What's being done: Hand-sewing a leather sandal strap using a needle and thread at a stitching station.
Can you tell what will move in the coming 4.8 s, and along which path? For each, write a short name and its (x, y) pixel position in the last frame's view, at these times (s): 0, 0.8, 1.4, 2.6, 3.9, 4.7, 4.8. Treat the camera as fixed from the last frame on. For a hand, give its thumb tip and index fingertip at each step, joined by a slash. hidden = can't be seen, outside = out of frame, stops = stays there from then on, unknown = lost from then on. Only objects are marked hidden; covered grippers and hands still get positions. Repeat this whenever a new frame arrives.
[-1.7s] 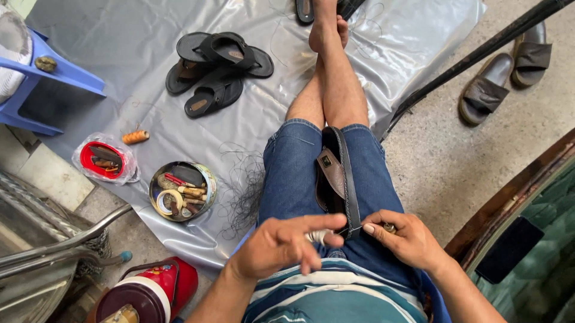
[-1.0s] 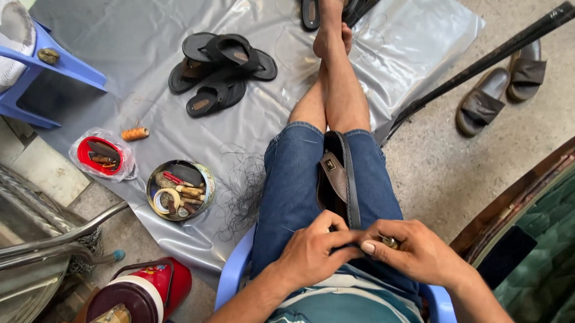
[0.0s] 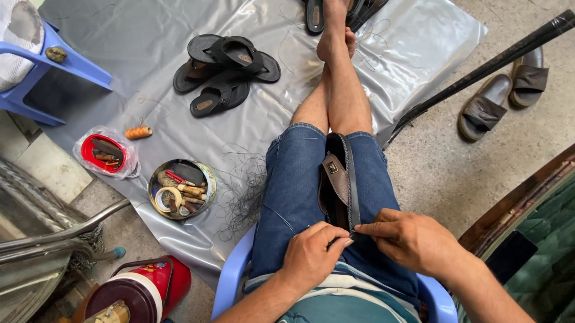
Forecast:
stitching awl needle: (358, 232) (358, 231) (372, 239) (354, 240) (386, 242) (358, 253) (354, 248)
thin sewing thread: (347, 236) (289, 226) (295, 228) (343, 240) (347, 240) (334, 246) (337, 244)
left hand: (350, 241)/(348, 235) (353, 240)/(353, 236) (362, 243)/(355, 249) (333, 244)/(359, 226) (354, 241)/(357, 238) (335, 254)/(335, 232) (339, 250)/(337, 232)
right hand: (378, 241)/(355, 229) (370, 239)/(358, 228) (381, 250)/(371, 238) (367, 255)/(352, 238) (365, 238)/(360, 230) (342, 251)/(332, 246) (338, 248)/(335, 246)

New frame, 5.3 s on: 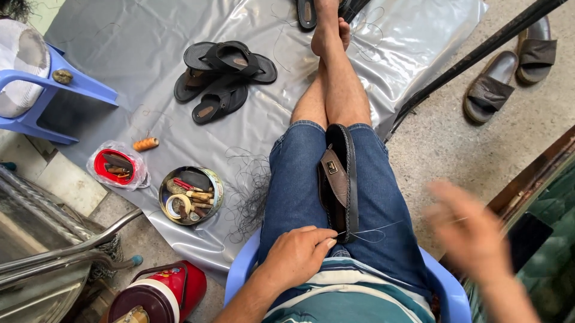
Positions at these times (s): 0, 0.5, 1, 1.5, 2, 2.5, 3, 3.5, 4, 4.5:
stitching awl needle: (370, 239) (382, 236) (386, 240) (359, 230) (358, 231) (361, 229) (361, 228) (361, 229) (402, 233) (377, 231)
thin sewing thread: (368, 231) (348, 235) (332, 229) (315, 223) (291, 221) (292, 222) (280, 219) (347, 227) (364, 229) (342, 232)
left hand: (331, 242)/(335, 234) (345, 250)/(345, 228) (353, 249)/(351, 221) (211, 192)/(196, 175) (348, 240)/(346, 234) (356, 238)/(353, 235) (339, 245)/(341, 248) (343, 230)/(347, 218) (341, 227)/(361, 218) (342, 245)/(343, 213)
right hand: (432, 215)/(430, 188) (365, 234)/(361, 233) (363, 240)/(369, 252) (373, 244)/(356, 229) (376, 239)/(356, 227) (374, 236)/(360, 226) (369, 236)/(362, 228) (368, 239)/(360, 227) (386, 245)/(381, 221) (374, 223)/(367, 236)

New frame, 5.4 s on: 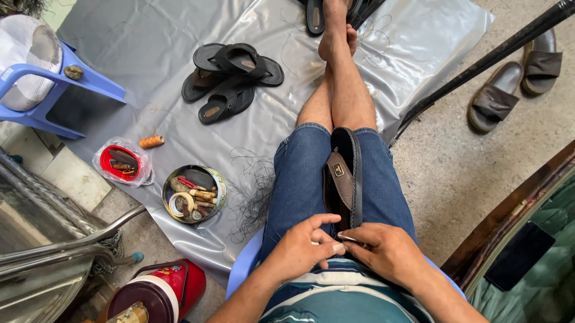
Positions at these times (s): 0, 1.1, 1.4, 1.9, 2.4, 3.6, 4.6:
stitching awl needle: (356, 241) (380, 227) (381, 230) (383, 237) (363, 226) stops
thin sewing thread: (338, 239) (357, 231) (358, 231) (339, 226) (320, 221) (297, 222) (292, 222)
left hand: (342, 249)/(341, 220) (309, 243)/(325, 256) (343, 234)/(351, 224) (363, 247)/(361, 244) (283, 189)/(291, 184) (361, 237)/(360, 233) (357, 240)/(358, 234)
right hand: (345, 246)/(340, 235) (369, 228)/(368, 226) (371, 233)/(366, 225) (366, 240)/(360, 238) (382, 239)/(359, 225) (378, 236)/(364, 226) (376, 239)/(364, 226)

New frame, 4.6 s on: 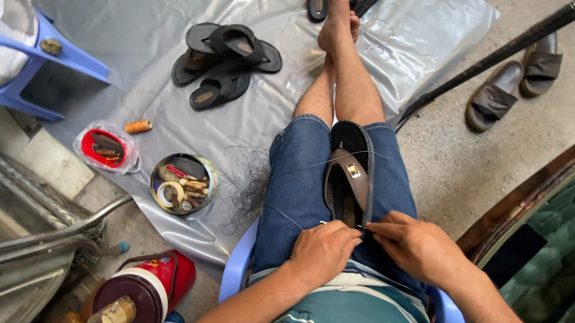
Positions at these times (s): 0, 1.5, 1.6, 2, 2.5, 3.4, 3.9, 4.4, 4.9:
stitching awl needle: (367, 228) (400, 239) (393, 243) (367, 238) (572, 205) (388, 233) (396, 239) (375, 227) (369, 227)
thin sewing thread: (292, 220) (363, 235) (363, 235) (370, 230) (379, 224) (362, 230) (345, 224) (326, 218) (301, 214)
left hand: (359, 241)/(359, 234) (347, 243)/(362, 213) (346, 247)/(361, 215) (343, 230)/(344, 211) (332, 230)/(332, 220) (352, 236)/(354, 222) (372, 255)/(375, 225) (205, 174)/(197, 161) (361, 238)/(357, 232)
right hand: (378, 240)/(366, 226) (375, 241)/(373, 245) (375, 246)/(375, 253) (346, 238)/(340, 233) (547, 179)/(547, 178) (374, 231)/(369, 227) (376, 242)/(386, 248) (388, 243)/(372, 225) (386, 241)/(366, 225)

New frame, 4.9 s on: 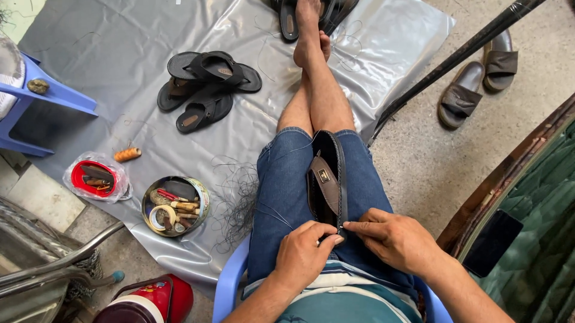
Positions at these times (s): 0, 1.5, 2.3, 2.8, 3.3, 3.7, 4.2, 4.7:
stitching awl needle: (347, 227) (344, 226) (375, 234) (357, 236) (359, 220) (361, 218) (363, 215) (373, 222)
thin sewing thread: (283, 221) (288, 217) (343, 229) (324, 234) (329, 225) (358, 218) (329, 234) (338, 225)
left hand: (340, 238)/(336, 232) (341, 240)/(345, 236) (320, 225)/(342, 215) (321, 254)/(327, 224) (320, 223)/(321, 213) (313, 238)/(321, 232) (315, 246)/(324, 249) (285, 260)/(297, 271)
right hand: (364, 238)/(344, 225) (352, 236)/(342, 224) (359, 246)/(353, 224) (337, 238)/(332, 247) (338, 223)/(335, 225) (524, 158)/(524, 151) (343, 216)/(344, 218) (353, 221)/(353, 228)

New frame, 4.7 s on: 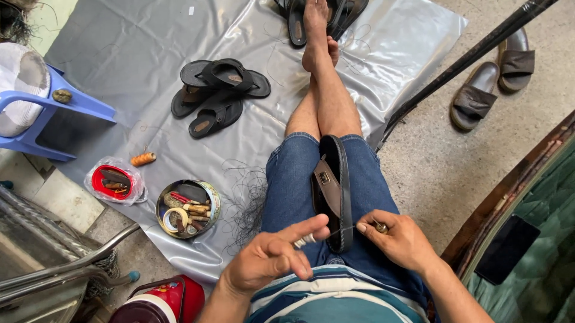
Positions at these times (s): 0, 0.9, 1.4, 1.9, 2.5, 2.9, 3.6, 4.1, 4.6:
stitching awl needle: (380, 227) (382, 233) (376, 207) (377, 203) (353, 228) stops
thin sewing thread: (343, 230) (350, 234) (321, 198) (341, 217) (310, 223) (335, 230) (347, 231) (335, 234) (342, 228)
left hand: (289, 264)/(301, 275) (337, 240)/(337, 218) (198, 204)/(195, 204) (335, 255)/(336, 223) (162, 211)/(167, 206) (338, 239)/(335, 224) (349, 236)/(350, 234) (323, 236)/(324, 241) (337, 230)/(337, 220)
right hand: (360, 226)/(360, 232) (361, 236)/(364, 243) (389, 222)/(373, 208) (391, 219)/(374, 204) (374, 241)/(353, 226) (373, 240)/(351, 227) (371, 236)/(355, 228) (363, 235)/(351, 225) (363, 237)/(350, 227)

